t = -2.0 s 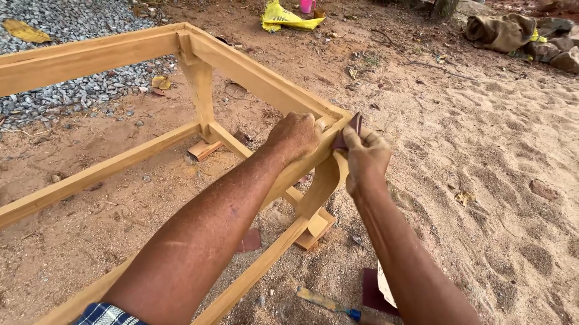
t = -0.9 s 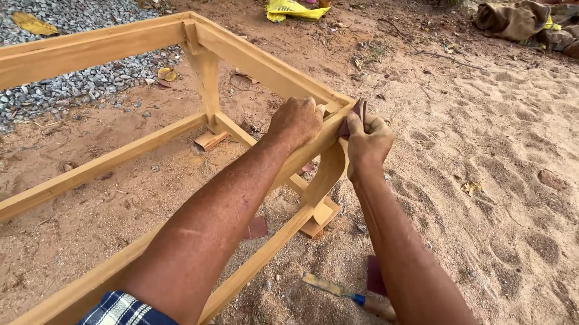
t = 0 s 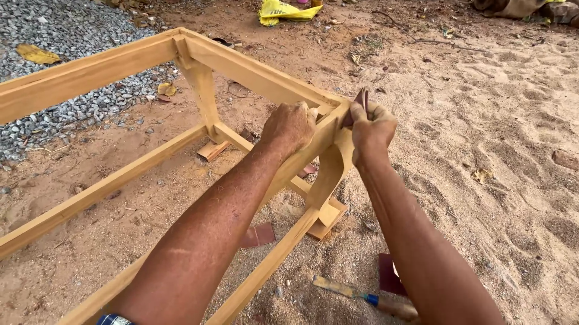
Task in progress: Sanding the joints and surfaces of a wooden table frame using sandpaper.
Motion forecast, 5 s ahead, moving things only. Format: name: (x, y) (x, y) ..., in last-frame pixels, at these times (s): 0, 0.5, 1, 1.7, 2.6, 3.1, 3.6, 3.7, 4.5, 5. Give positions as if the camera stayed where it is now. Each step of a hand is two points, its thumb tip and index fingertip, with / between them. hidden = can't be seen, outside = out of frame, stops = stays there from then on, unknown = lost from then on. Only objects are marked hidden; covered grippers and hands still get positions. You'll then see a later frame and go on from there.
folded maroon sandpaper: (357, 107) (344, 119) (343, 120) (356, 116) (350, 112) (353, 108) (338, 117) (350, 107) (375, 158) (363, 239)
left hand: (313, 114)/(303, 120) (315, 115)/(305, 123) (313, 111)/(302, 117) (311, 111)/(300, 115) (310, 107)/(298, 113) (311, 108)/(298, 114) (309, 108)/(297, 115) (309, 108)/(297, 114) (314, 101)/(303, 101) (341, 182)/(356, 123)
right hand: (349, 112)/(349, 113) (346, 114)/(345, 115) (347, 116)/(345, 117) (350, 114)/(347, 115) (347, 112)/(345, 113) (351, 106)/(351, 107) (341, 112)/(340, 112) (348, 105)/(347, 107) (382, 163)/(379, 163) (370, 241)/(366, 239)

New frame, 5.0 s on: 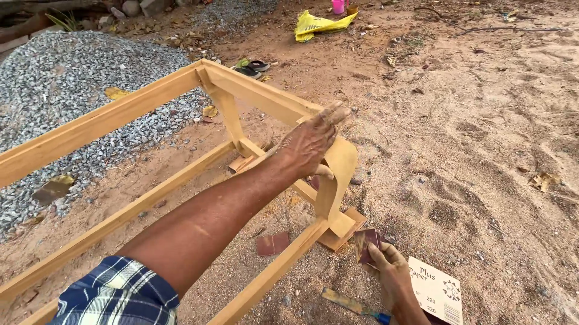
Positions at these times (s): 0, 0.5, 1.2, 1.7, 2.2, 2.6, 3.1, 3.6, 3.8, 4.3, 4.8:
folded maroon sandpaper: (367, 245) (378, 232) (384, 235) (389, 232) (389, 233) (383, 236) (382, 231) (374, 235) (372, 234) (399, 120) (410, 83)
left hand: (327, 184)/(340, 124) (332, 216)/(327, 157) (366, 188)/(363, 139) (334, 230)/(306, 218) unknown
right hand: (374, 247)/(371, 246) (385, 237)/(382, 235) (391, 240)/(389, 237) (398, 239)/(399, 232) (397, 240)/(400, 231) (392, 239)/(391, 226) (381, 235)/(383, 228) (372, 235)/(375, 224) (371, 237)/(371, 228) (391, 143)/(392, 136) (392, 108)/(396, 90)

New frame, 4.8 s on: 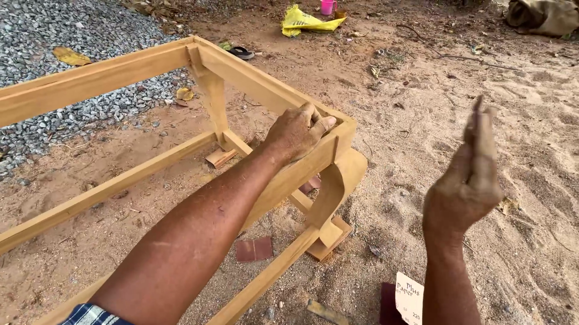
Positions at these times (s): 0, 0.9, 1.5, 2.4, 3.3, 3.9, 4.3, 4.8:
folded maroon sandpaper: (476, 117) (390, 166) (345, 150) (349, 136) (353, 139) (342, 155) (342, 155) (352, 141)
right hand: (449, 141)/(456, 122) (393, 168)/(391, 165) (343, 155)/(349, 146) (343, 152)/(350, 138) (345, 153)/(353, 134) (335, 164)/(344, 147) (340, 156)/(348, 137) (348, 154)/(355, 135)

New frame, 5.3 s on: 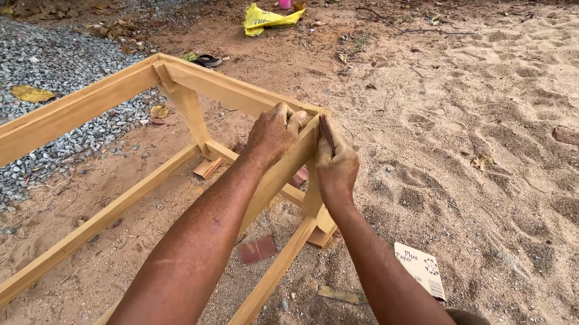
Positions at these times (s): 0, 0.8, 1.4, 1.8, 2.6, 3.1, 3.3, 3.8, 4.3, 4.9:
folded maroon sandpaper: (326, 133) (318, 143) (319, 142) (329, 129) (319, 142) (322, 136) (324, 130) (315, 145) (317, 145) (320, 138)
right hand: (318, 145)/(323, 127) (320, 151)/(322, 132) (320, 146)/(320, 128) (321, 145)/(323, 125) (318, 148)/(319, 131) (320, 148)/(323, 128) (319, 144)/(319, 128) (317, 154)/(317, 136) (311, 153)/(313, 136) (317, 153)/(318, 131)

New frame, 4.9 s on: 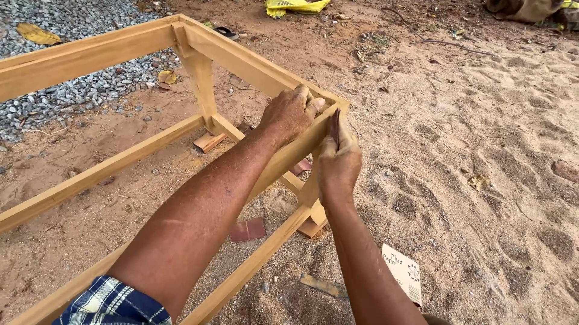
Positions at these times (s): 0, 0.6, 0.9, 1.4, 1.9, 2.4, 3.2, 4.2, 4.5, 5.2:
folded maroon sandpaper: (335, 125) (339, 121) (342, 118) (341, 123) (338, 135) (392, 142) (369, 246) (365, 252) (361, 248) (295, 143)
left hand: (323, 102)/(308, 105) (323, 102)/(309, 106) (321, 102)/(307, 105) (317, 101)/(303, 106) (312, 100)/(299, 105) (306, 82)/(298, 83) (349, 184)/(361, 126) (356, 185)/(368, 142) (326, 205)/(325, 163) (246, 310)/(229, 281)
right hand: (329, 140)/(334, 119) (336, 132)/(336, 115) (338, 131)/(339, 112) (331, 136)/(338, 113) (327, 143)/(335, 123) (387, 154)/(386, 138) (369, 258)/(365, 243) (366, 263)/(364, 248) (366, 258)/(361, 248) (301, 158)/(293, 137)

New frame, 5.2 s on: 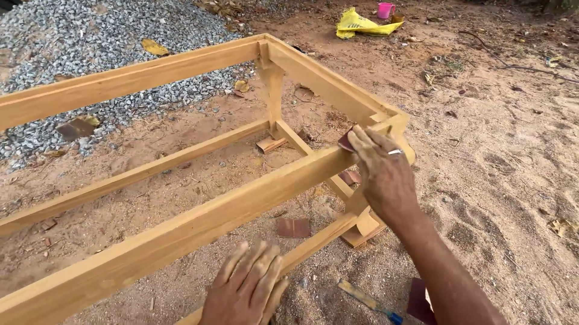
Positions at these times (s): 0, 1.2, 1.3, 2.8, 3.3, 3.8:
folded maroon sandpaper: (349, 142) (301, 163) (235, 198) (307, 163) (357, 140) (364, 131)
left hand: (286, 278)/(276, 249) (38, 248)/(19, 246) (58, 253)/(27, 243) unknown
right hand: (352, 156)/(348, 136) (307, 181)/(303, 158) (246, 230)/(241, 187) (325, 175)/(306, 156) (362, 158)/(350, 143) (364, 150)/(354, 135)

